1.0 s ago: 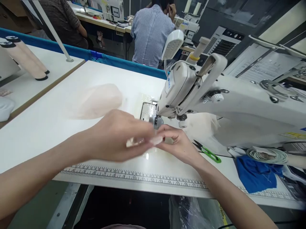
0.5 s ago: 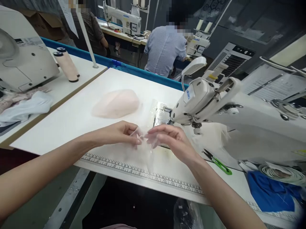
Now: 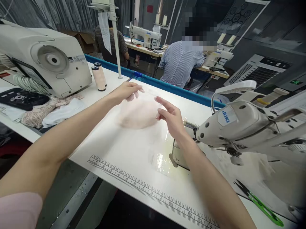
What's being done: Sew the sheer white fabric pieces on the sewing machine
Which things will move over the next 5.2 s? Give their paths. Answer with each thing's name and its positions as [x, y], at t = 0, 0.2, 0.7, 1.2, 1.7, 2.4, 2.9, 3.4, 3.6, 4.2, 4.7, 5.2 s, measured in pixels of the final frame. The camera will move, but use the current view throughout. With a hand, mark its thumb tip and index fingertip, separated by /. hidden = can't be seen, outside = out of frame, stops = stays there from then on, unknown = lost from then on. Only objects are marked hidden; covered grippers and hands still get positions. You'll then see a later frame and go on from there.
sheer white fabric piece: [141, 108] [142, 114] stops
sheer white fabric piece: hidden hidden hidden [231, 166] [242, 176] [190, 176] [196, 188] [196, 188] [194, 181] [192, 179] [189, 179] [189, 179]
left hand: [142, 88]/[143, 95] [145, 99]/[145, 99] [150, 103]/[153, 96] [199, 190]/[215, 190] [249, 192]/[243, 183] [199, 166]/[197, 160] [208, 166]/[204, 163] [194, 173]/[196, 177] [195, 174]/[198, 178] [194, 162]/[190, 160] [195, 161]/[190, 162] [194, 161]/[191, 162]
right hand: [158, 111]/[155, 99] [158, 117]/[156, 105] [169, 140]/[163, 121] [276, 220]/[256, 202] [296, 228]/[274, 205] [209, 167]/[211, 181] [209, 182]/[210, 184] [218, 195]/[215, 195] [208, 186]/[202, 175] [201, 165]/[201, 165] [205, 169]/[203, 165] [203, 168]/[202, 164]

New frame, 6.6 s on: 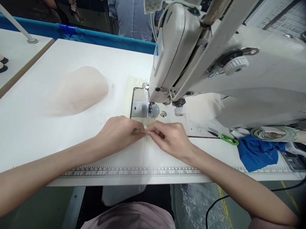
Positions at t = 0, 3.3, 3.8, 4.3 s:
sheer white fabric piece: [142, 146] [145, 132] [145, 130] [146, 127]
left hand: [144, 132]/[139, 137] [140, 136]/[145, 119] stops

